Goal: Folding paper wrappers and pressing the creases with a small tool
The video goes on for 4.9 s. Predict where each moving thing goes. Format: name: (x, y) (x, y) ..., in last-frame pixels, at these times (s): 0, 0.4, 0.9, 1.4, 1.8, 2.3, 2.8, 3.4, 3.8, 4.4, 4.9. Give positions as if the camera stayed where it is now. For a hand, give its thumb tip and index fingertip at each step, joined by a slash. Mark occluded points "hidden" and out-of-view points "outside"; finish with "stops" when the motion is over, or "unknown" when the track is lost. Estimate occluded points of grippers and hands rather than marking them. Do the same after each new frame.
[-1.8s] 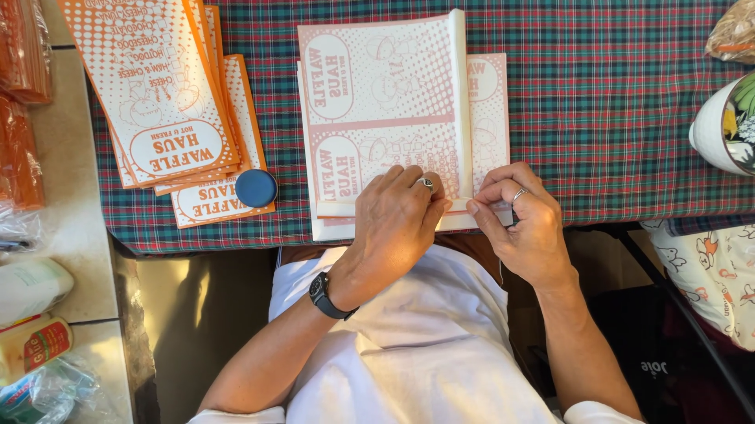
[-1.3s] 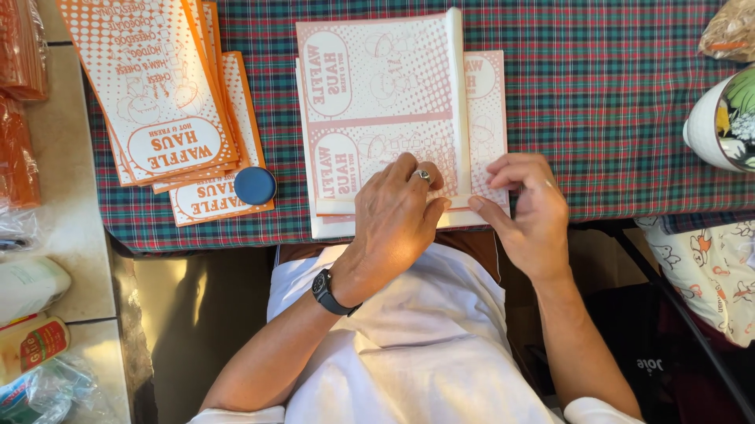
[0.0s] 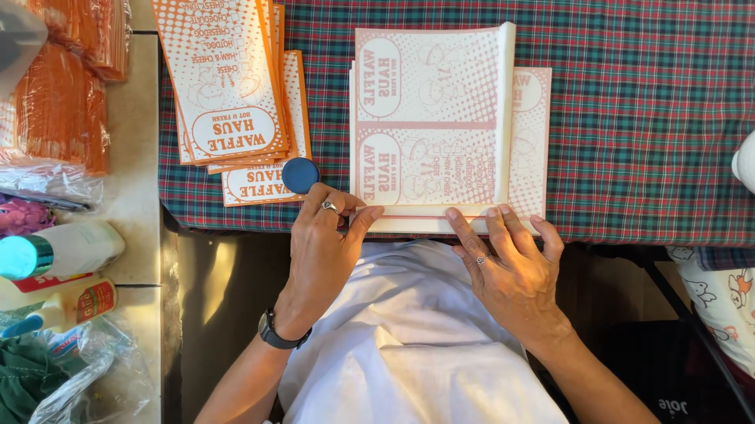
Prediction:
small round dark blue cap: (300, 175) (300, 175) (300, 175) (300, 175) (300, 175) (341, 201) (324, 203) (402, 221) (309, 199) (349, 214) (317, 195)
left hand: (380, 209)/(359, 213) (379, 204)/(357, 213) (363, 202)/(357, 204) (378, 230)/(403, 212) (348, 197)/(343, 179) (364, 200)/(349, 180) (358, 215)/(348, 196) (429, 225)/(418, 207) (354, 207)/(344, 196) (386, 219)/(378, 207) (350, 202)/(343, 187)
right hand: (458, 243)/(450, 215) (457, 238)/(445, 213) (468, 234)/(447, 212) (471, 238)/(436, 216) (465, 236)/(434, 216) (465, 237)/(435, 217) (481, 239)/(438, 220) (504, 238)/(475, 199) (514, 244)/(488, 200) (512, 247)/(484, 204) (513, 247)/(484, 207)

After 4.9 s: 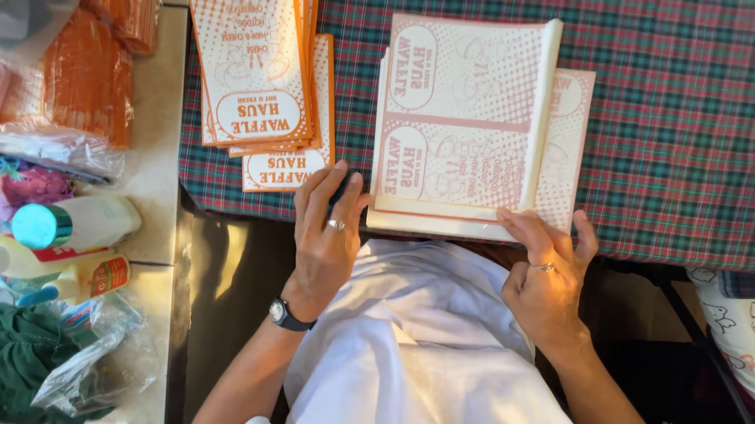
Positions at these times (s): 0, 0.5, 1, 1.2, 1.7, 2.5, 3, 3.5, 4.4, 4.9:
orange and white Waffle Haus paper wrapper: (465, 122) (461, 122) (463, 121) (464, 122) (460, 120) (456, 131) (449, 132) (443, 133) (422, 227) (428, 221)
small round dark blue cap: (340, 188) (363, 202) (485, 226) (480, 225) (523, 233) (606, 227) (539, 108) (642, 90) stops
left hand: (374, 199)/(369, 183) (386, 202)/(383, 195) (483, 249)/(477, 214) (453, 237)/(448, 211) (449, 236)/(447, 212) (446, 238)/(426, 210) (488, 243)/(498, 233) (504, 234)/(500, 236) (508, 204)/(511, 177) (485, 174)/(477, 172)
right hand: (537, 257)/(512, 214) (538, 251)/(512, 215) (469, 256)/(485, 220) (460, 236)/(474, 218) (501, 232)/(514, 216) (574, 220)/(591, 212) (510, 110)/(528, 92) (637, 93)/(641, 99) (503, 219)/(496, 210) (500, 253)/(509, 237)

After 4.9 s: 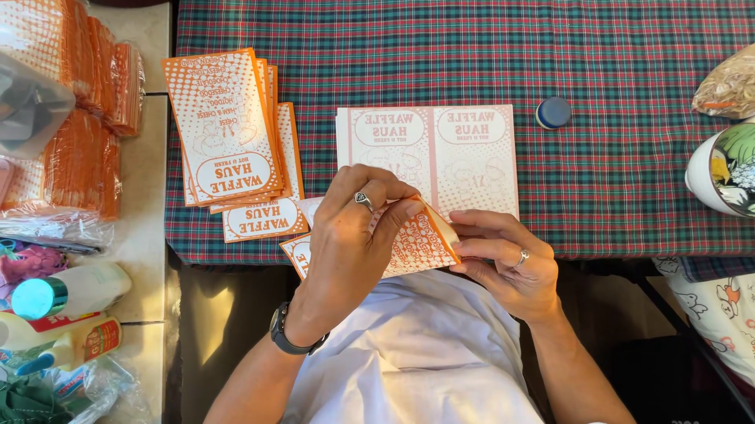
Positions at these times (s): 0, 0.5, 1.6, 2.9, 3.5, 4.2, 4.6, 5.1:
orange and white Waffle Haus paper wrapper: (383, 241) (392, 256) (393, 254) (431, 175) stops
small round dark blue cap: (553, 113) (553, 113) (553, 113) (553, 113) (553, 113) (553, 113) (553, 113) (460, 218)
left hand: (418, 197)/(412, 195) (407, 195)/(401, 202) (412, 219)/(408, 216) (399, 249)/(406, 243) (411, 237)/(407, 241) (408, 243)/(420, 196) stops
right hand: (452, 262)/(455, 246) (462, 262)/(458, 263) (463, 259)/(458, 252) (462, 237)/(457, 242) (461, 241)/(454, 243) (480, 215)/(479, 211) (529, 137)/(542, 131) (451, 216)/(454, 195)

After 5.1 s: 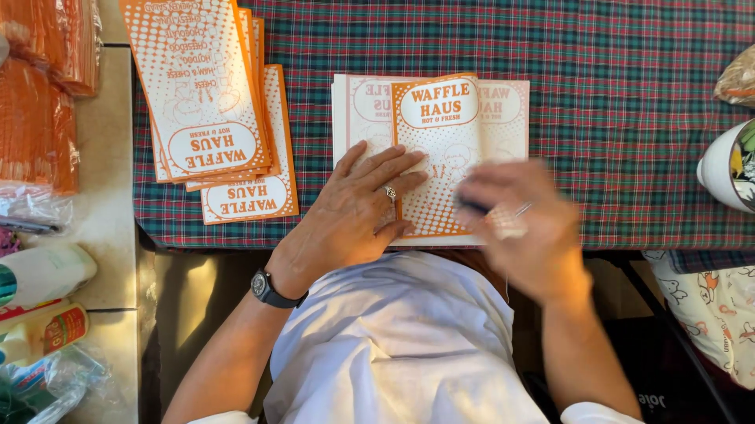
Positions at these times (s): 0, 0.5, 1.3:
small round dark blue cap: (473, 205) (550, 216) (488, 192)
left hand: (405, 231)/(427, 177) (404, 230)/(426, 177) (416, 228)/(440, 219)
right hand: (463, 202)/(469, 180) (521, 221)/(536, 202) (466, 197)/(479, 177)

